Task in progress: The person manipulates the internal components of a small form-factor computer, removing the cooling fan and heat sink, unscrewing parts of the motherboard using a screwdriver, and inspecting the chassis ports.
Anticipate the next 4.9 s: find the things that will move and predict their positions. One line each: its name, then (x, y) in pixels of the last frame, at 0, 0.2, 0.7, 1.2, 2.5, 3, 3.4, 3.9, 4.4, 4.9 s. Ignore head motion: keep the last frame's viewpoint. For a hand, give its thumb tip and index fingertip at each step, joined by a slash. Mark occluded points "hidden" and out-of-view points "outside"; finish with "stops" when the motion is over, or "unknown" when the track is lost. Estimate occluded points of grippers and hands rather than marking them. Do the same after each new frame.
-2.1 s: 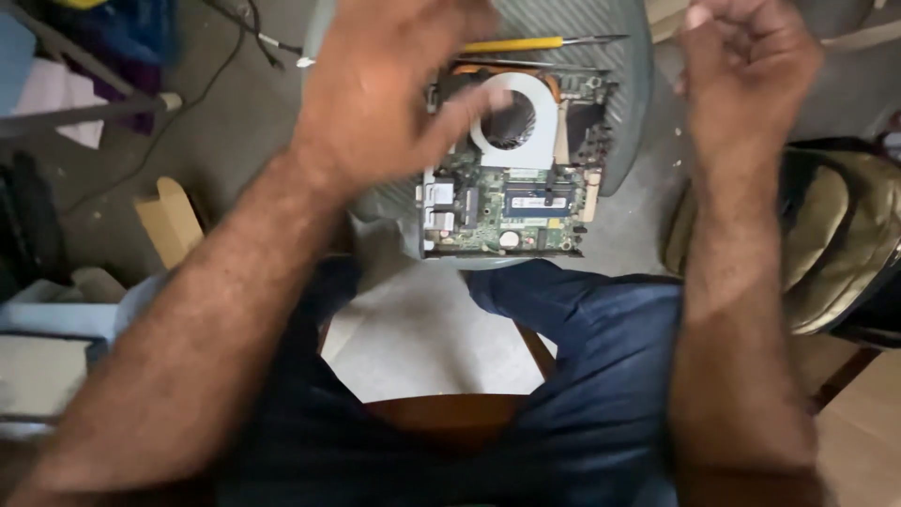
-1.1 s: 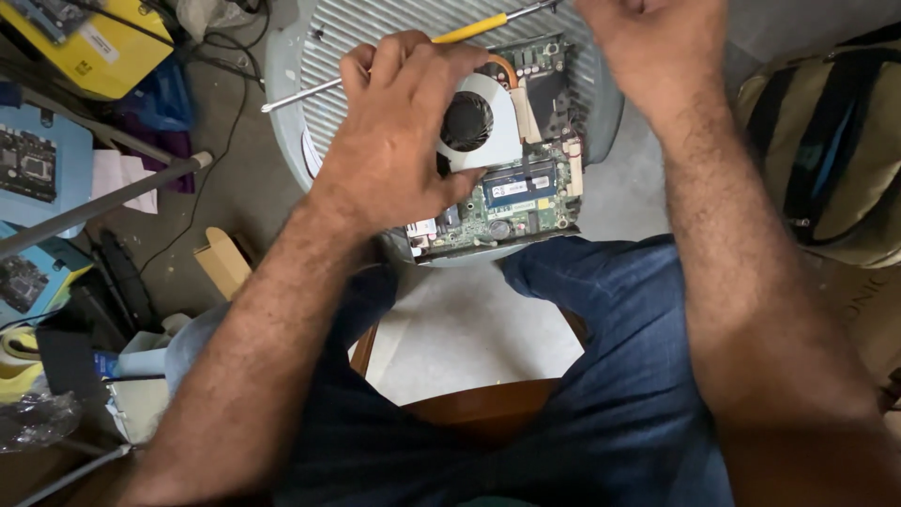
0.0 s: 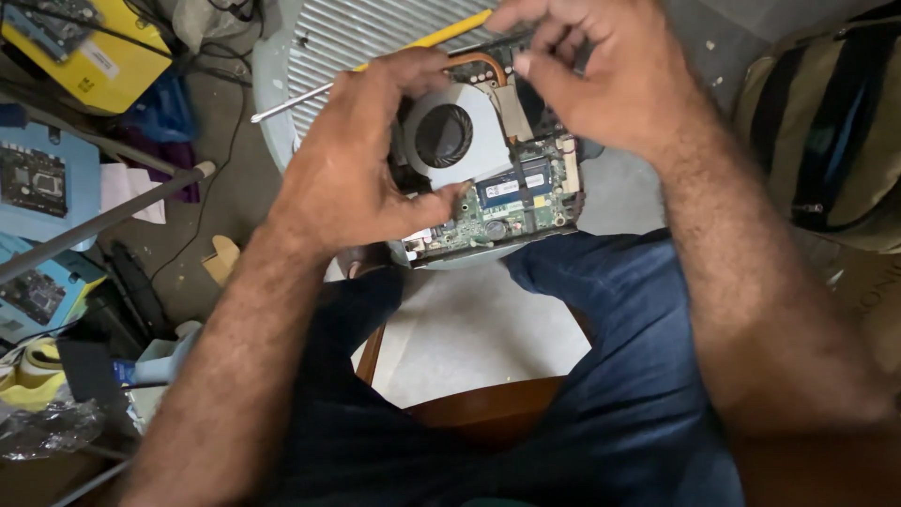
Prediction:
silver cooling fan: (453, 135) (452, 137) (443, 146) (468, 151) (469, 146) (457, 126) (450, 129) stops
left hand: (451, 189)/(428, 66) (450, 187)/(431, 60) (358, 130)/(343, 44) (342, 116)/(340, 96) (330, 87)/(326, 78) (327, 94)/(326, 78) (343, 106)/(338, 87) (374, 112)/(367, 71) (383, 108)/(371, 90) (382, 107)/(371, 89)
right hand: (526, 59)/(505, 32) (519, 124)/(470, 97) (486, 139)/(475, 96) (472, 116)/(473, 100) (470, 95)/(465, 93) (469, 76)/(456, 68) (459, 81)/(450, 69) (453, 79)/(444, 72) (462, 183)/(436, 76) (483, 181)/(439, 74)

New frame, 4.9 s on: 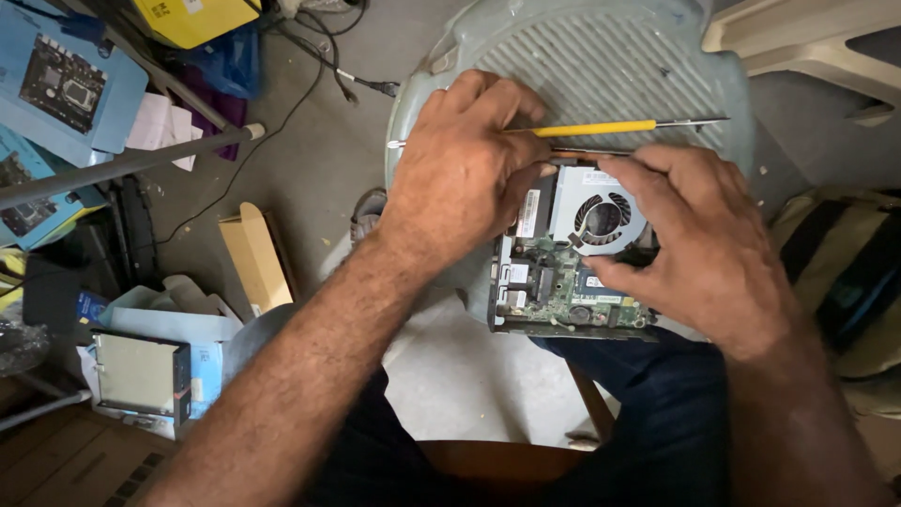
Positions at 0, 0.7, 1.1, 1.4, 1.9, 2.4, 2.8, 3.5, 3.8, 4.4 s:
silver cooling fan: (597, 213) (597, 216) (598, 217) (592, 212) (590, 214) (592, 215) (592, 210) (583, 202) (592, 201) (616, 187)
left hand: (547, 176)/(546, 158) (510, 120)/(506, 105) (518, 136)/(515, 120) (539, 163)/(521, 141) (539, 164)/(523, 148) (539, 165)/(525, 150) (541, 150)/(526, 146) (527, 140)/(514, 139) (553, 160)/(539, 134) (592, 235)/(631, 128)
right hand: (600, 267)/(609, 165) (594, 277)/(612, 173) (593, 277)/(608, 178) (589, 276)/(604, 178) (587, 273)/(601, 176) (588, 277)/(613, 175) (592, 277)/(611, 164) (592, 268)/(602, 156) (662, 232)/(689, 138) (711, 163)/(725, 150)

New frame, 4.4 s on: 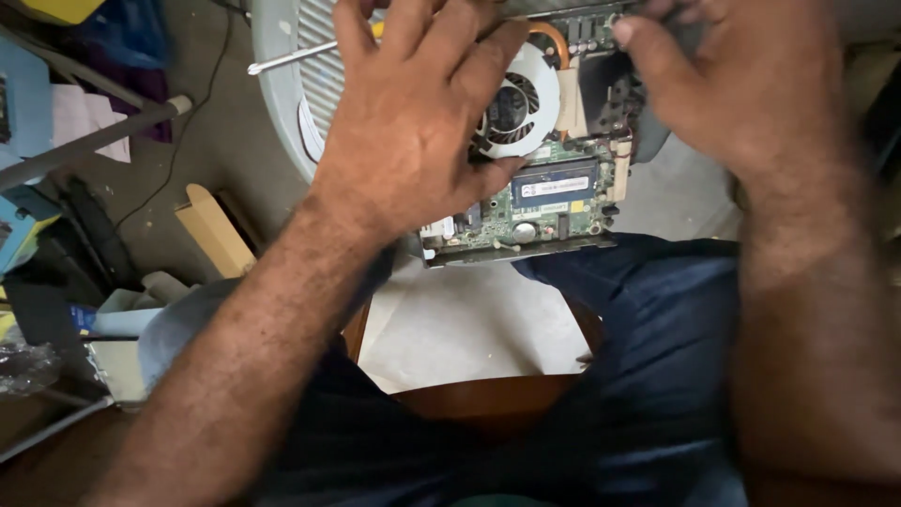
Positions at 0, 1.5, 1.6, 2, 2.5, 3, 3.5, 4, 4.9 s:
silver cooling fan: (518, 103) (550, 98) (557, 93) (574, 84) (553, 42) (548, 51) (561, 35) (547, 80) (501, 216)
yellow-handled screwdriver: (377, 30) (377, 30) (377, 30) (377, 30) (377, 30) (377, 30) (377, 30) (377, 30) (487, 33)
left hand: (511, 165)/(514, 21) (515, 175)/(535, 43) (517, 165)/(541, 39) (532, 162)/(545, 44) (569, 174)/(576, 102) (558, 175)/(567, 103) (546, 137)/(557, 80) (545, 171)/(544, 116) (341, 79)/(342, 71)
right hand: (638, 43)/(651, 22) (622, 49)/(631, 4) (622, 48)/outside (654, 40)/outside outside outside outside outside outside

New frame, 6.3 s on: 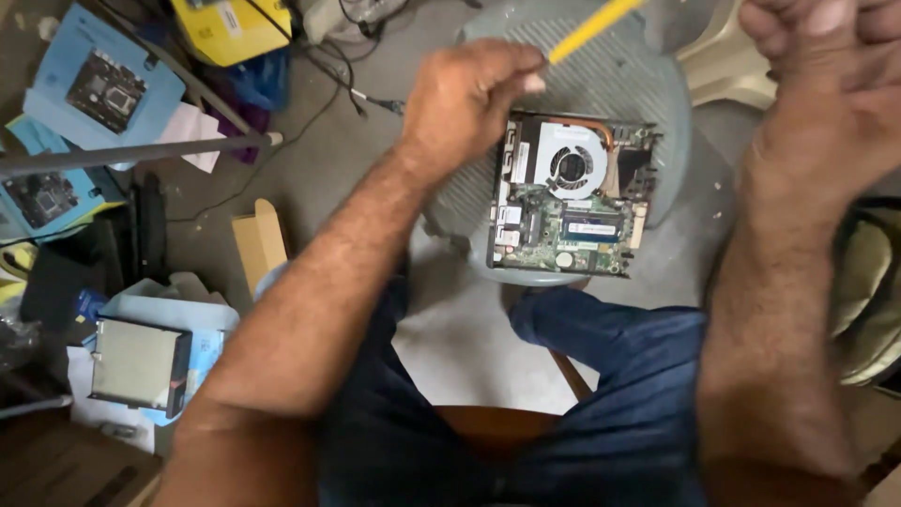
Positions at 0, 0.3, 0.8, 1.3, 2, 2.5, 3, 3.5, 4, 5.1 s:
yellow-handled screwdriver: (594, 27) (552, 25) (619, 46) (716, 149) (707, 173) (702, 172) (706, 175) (749, 123) (757, 93) (696, 115)
left hand: (535, 82)/(539, 62) (532, 61)/(527, 39) (569, 93)/(569, 67) (588, 199)/(593, 181) (580, 196)/(586, 183) (580, 196)/(584, 184) (588, 188)/(592, 178) (563, 142)/(573, 121) (524, 74)/(527, 66) (523, 98)/(536, 82)
right hand: (819, 14)/(803, 6) (688, 75)/(702, 66) (580, 178)/(587, 162) (667, 148)/(704, 107) (625, 174)/(656, 152) (622, 174)/(653, 149) (648, 166)/(673, 148) (772, 128)/(744, 129) (768, 95)/(756, 80) (611, 109)/(638, 103)

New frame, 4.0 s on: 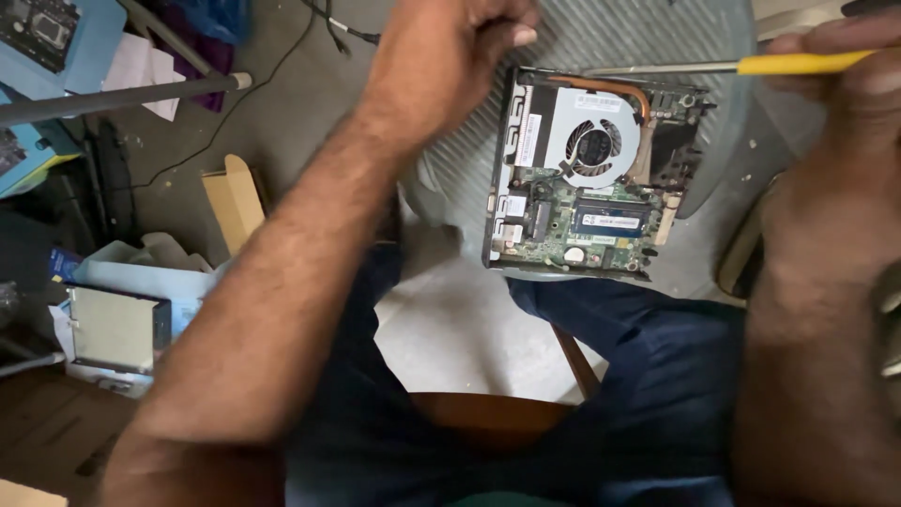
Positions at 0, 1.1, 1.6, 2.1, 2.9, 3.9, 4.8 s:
yellow-handled screwdriver: (814, 63) (733, 93) (548, 6) (565, 10) (583, 15) (552, 26) (583, 51)
left hand: (528, 27)/(533, 17) (526, 56)/(542, 37) (525, 23)/(536, 3) (628, 9)/outside (531, 148)/(536, 144) (600, 167)/(627, 128) (616, 174)/(615, 157)
right hand: (842, 74)/(825, 51) (637, 85)/(674, 81) (530, 23)/outside (708, 47)/(728, 44) (773, 55)/(788, 54) (689, 78)/(697, 80) (662, 68)/(668, 70)

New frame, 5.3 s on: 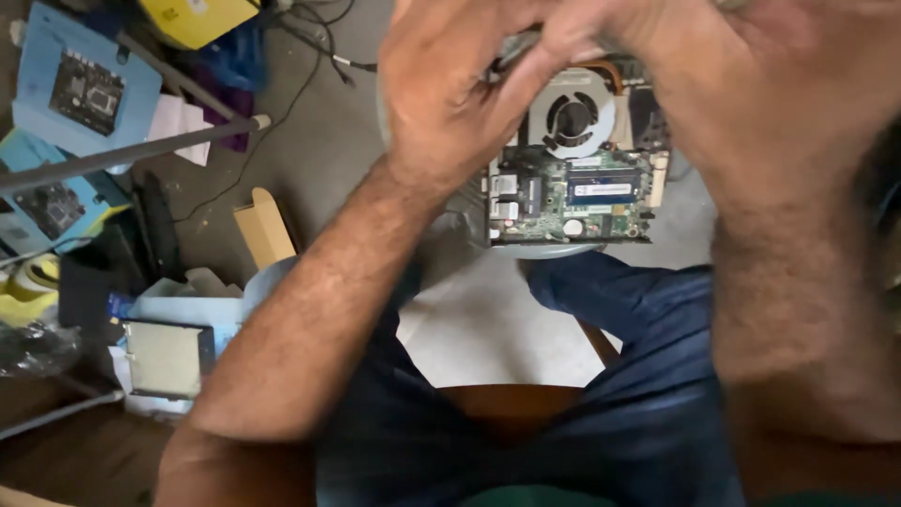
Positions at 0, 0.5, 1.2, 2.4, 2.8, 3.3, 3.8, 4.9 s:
yellow-handled screwdriver: (563, 42) (590, 17) (586, 22) (605, 30) outside outside (651, 70) (879, 49)
left hand: (577, 41)/(554, 6) (569, 70)/(555, 24) (550, 62)/(550, 38) (549, 61)/(565, 29) (584, 52)/(594, 19) (568, 51)/(571, 25) outside (460, 9)/outside
right hand: (658, 31)/(663, 33) (647, 19)/(653, 22) outside (666, 16)/outside (656, 3)/outside outside/(630, 3) (639, 38)/(641, 43) outside

